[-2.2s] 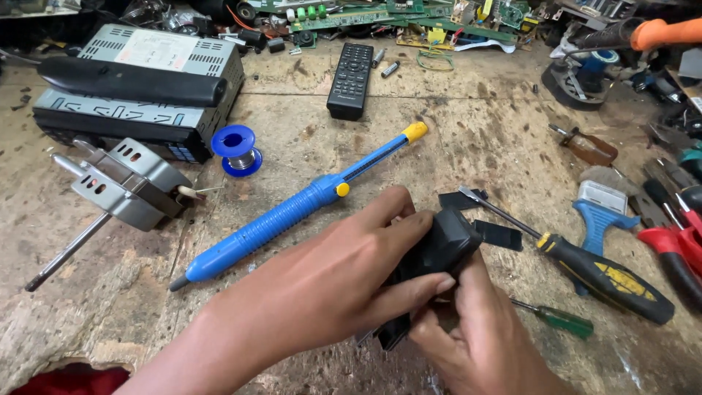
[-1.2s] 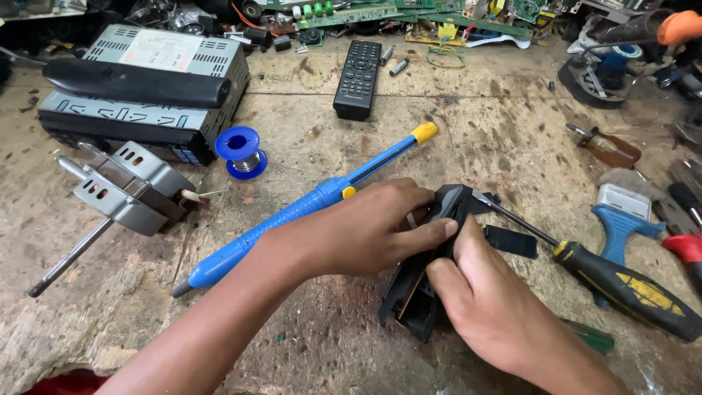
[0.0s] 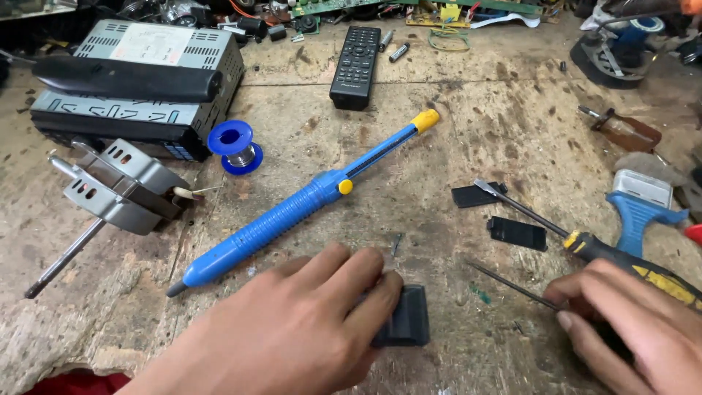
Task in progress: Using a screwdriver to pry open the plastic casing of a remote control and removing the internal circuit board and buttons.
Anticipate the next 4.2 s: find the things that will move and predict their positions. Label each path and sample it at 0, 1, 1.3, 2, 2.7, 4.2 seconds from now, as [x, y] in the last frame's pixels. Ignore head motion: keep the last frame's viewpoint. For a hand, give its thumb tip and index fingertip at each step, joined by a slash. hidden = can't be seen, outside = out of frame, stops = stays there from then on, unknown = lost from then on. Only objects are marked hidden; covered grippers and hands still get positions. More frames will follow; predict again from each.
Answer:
black remote control back casing: [397, 318] [359, 308] [352, 314] [354, 312] [349, 316] [374, 341]
thin green-handled screwdriver: [554, 307] [482, 348] [482, 351] [458, 335] [477, 362] [506, 370]
left hand: [372, 346]/[388, 282] [365, 341]/[339, 304] [369, 336]/[342, 298] [372, 331]/[342, 293] [364, 341]/[338, 297] [365, 377]/[360, 330]
right hand: [560, 312]/[553, 310] [511, 379]/[495, 394] [493, 357]/outside [491, 375]/[453, 333] [506, 363]/[475, 353] [525, 387]/outside

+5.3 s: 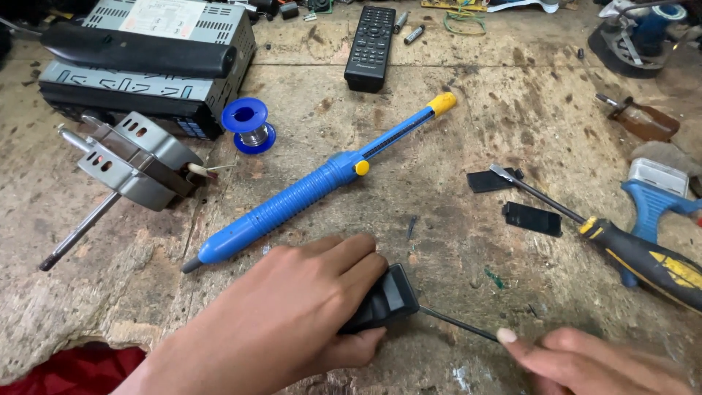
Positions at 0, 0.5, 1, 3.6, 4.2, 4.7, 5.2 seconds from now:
black remote control back casing: [378, 305] [370, 304] [382, 307] [384, 306] [356, 290] stops
thin green-handled screwdriver: [502, 340] [514, 342] [513, 340] [541, 320] stops
black and yellow flathead screwdriver: [619, 244] [619, 244] [619, 244] [659, 247] [549, 365] [540, 362] [531, 357]
left hand: [382, 339]/[361, 303] [392, 331]/[374, 281] [397, 337]/[380, 289] [412, 337]/[387, 286] [389, 299]/[345, 282] [380, 304]/[344, 282] [377, 304]/[346, 280]
right hand: outside/[506, 340] [535, 374]/[489, 338] outside/[515, 344] [644, 286]/[661, 275] [571, 375]/[548, 355] outside/[534, 342] outside/[534, 343]

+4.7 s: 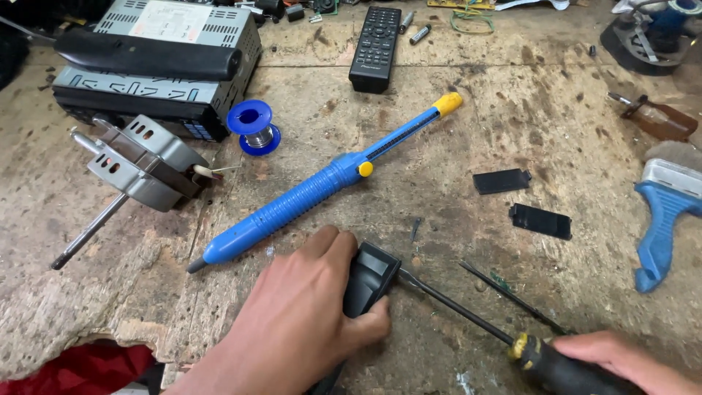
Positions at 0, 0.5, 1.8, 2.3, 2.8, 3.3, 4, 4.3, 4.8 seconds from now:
black remote control back casing: [362, 291] [360, 291] [452, 298] [462, 265] [438, 260] [425, 254] [430, 259] [447, 234] [481, 242]
black remote front casing with keypad: [384, 280] [383, 284] [491, 288] [482, 288] [464, 252] [458, 237] [464, 236] [471, 224] [522, 216]
black and yellow flathead screwdriver: [548, 364] [537, 358] [637, 254] [595, 284] stops
left hand: [382, 303]/[347, 281] [379, 303]/[348, 279] [482, 344]/[454, 244] [493, 270]/[472, 207] [458, 214]/[431, 237] [442, 208]/[424, 233] [442, 198]/[449, 216] [462, 215]/[447, 208] [492, 287]/[475, 196]
right hand: outside/[542, 344] outside/[541, 344] [597, 282]/[610, 234] [468, 316]/[449, 260] [452, 264]/[440, 232] [449, 253]/[432, 228] [456, 240]/[434, 223] [465, 241]/[440, 211] [469, 289]/[455, 197]

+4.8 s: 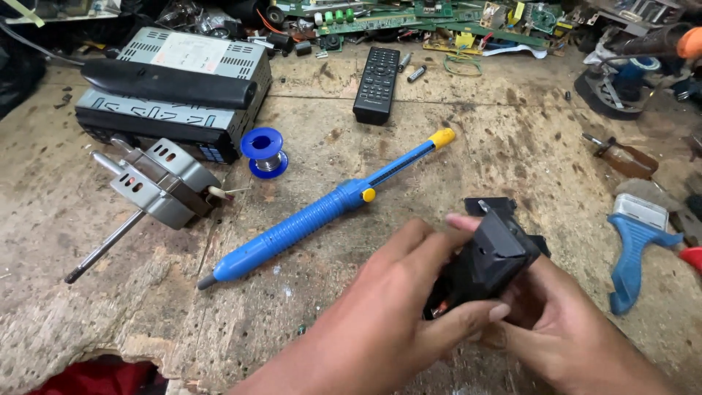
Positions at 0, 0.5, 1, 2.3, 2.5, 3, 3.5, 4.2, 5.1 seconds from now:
black remote control back casing: [480, 269] [499, 319] [490, 340] [480, 292] [464, 320] [463, 312] [466, 313] [448, 318] [418, 332]
black remote front casing with keypad: [516, 247] [563, 322] hidden hidden hidden hidden hidden hidden [502, 297]
left hand: [493, 308]/[476, 229] [495, 359]/[492, 285] [496, 380]/[523, 307] [522, 363]/[475, 283] [448, 337]/[469, 289] [439, 386]/[487, 292] [449, 371]/[492, 337] [466, 379]/[478, 378] outside/[415, 290]
right hand: [470, 311]/[456, 227] [473, 350]/[477, 257] [466, 381]/[433, 288] [469, 343]/[473, 290] [481, 331]/[469, 277] [493, 314]/[487, 277] [494, 333]/[483, 308] [489, 357]/[467, 323] [509, 265]/[493, 255]

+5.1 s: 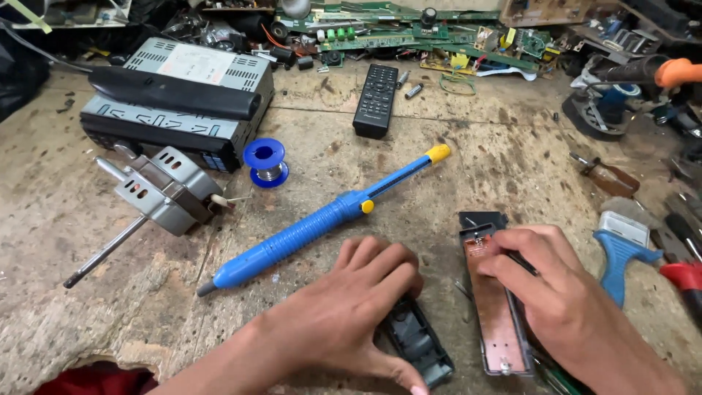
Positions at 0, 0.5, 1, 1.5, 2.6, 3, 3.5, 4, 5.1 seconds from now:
black remote control back casing: [415, 338] [405, 324] [401, 313] [402, 317] [461, 315] [452, 313] [405, 313] [418, 326] [434, 268]
black remote front casing with keypad: [496, 302] [476, 303] [484, 302] [476, 284] stops
brown circuit board: [496, 305] [480, 301] [485, 293] [523, 296] [577, 257] stops
black and yellow flathead screwdriver: [524, 266] [524, 266] [524, 266] [524, 266] [524, 266] [524, 266] [524, 266] [576, 314] [571, 314]
left hand: outside/[411, 298] [398, 341]/[395, 286] [395, 335]/[389, 281] [390, 331]/[392, 281] [410, 350]/[423, 279] [411, 299]/[385, 284] [373, 289]/[355, 275] [392, 349]/[412, 309] [448, 318]/[421, 280]
right hand: [500, 276]/[485, 266] [510, 310]/[501, 288] [536, 341]/[539, 341] [597, 304]/[594, 286] [513, 357]/[512, 287] [523, 320]/[524, 334] [538, 317]/[529, 299] [575, 310]/[592, 295] [463, 334]/[460, 308]

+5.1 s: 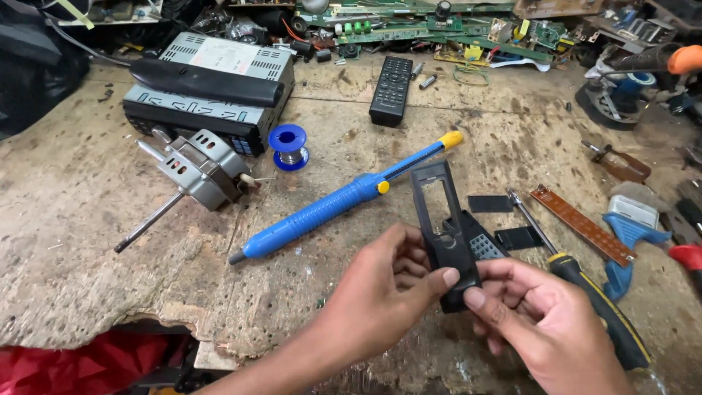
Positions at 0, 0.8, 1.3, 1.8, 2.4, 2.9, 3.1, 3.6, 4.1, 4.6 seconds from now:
black remote control back casing: [445, 236] [447, 240] [447, 243] [447, 243] [442, 241] [415, 271] [417, 277] [399, 256] [428, 279] [443, 294]
thin green-handled screwdriver: [554, 325] [554, 325] [554, 325] [554, 325] [554, 325] [554, 325] [554, 325] [554, 325] [693, 285] [547, 280]
black and yellow flathead screwdriver: [577, 283] [577, 283] [577, 283] [577, 283] [577, 283] [584, 278] [621, 252] [595, 254] stops
left hand: [458, 273]/[434, 244] [450, 275]/[434, 258] [456, 283]/[443, 261] [451, 286]/[439, 265] [448, 273]/[433, 262] [436, 316]/[386, 278] [403, 311]/[378, 277] [401, 296]/[382, 228] [417, 301]/[414, 253] [431, 318]/[423, 268]
right hand: [472, 299]/[470, 277] [480, 302]/[477, 280] [478, 315]/[478, 293] [474, 312]/[476, 295] [520, 287]/[505, 260] [576, 291]/[596, 274] [614, 262]/[628, 250] [555, 344]/[567, 315] outside [566, 286]/[559, 273]

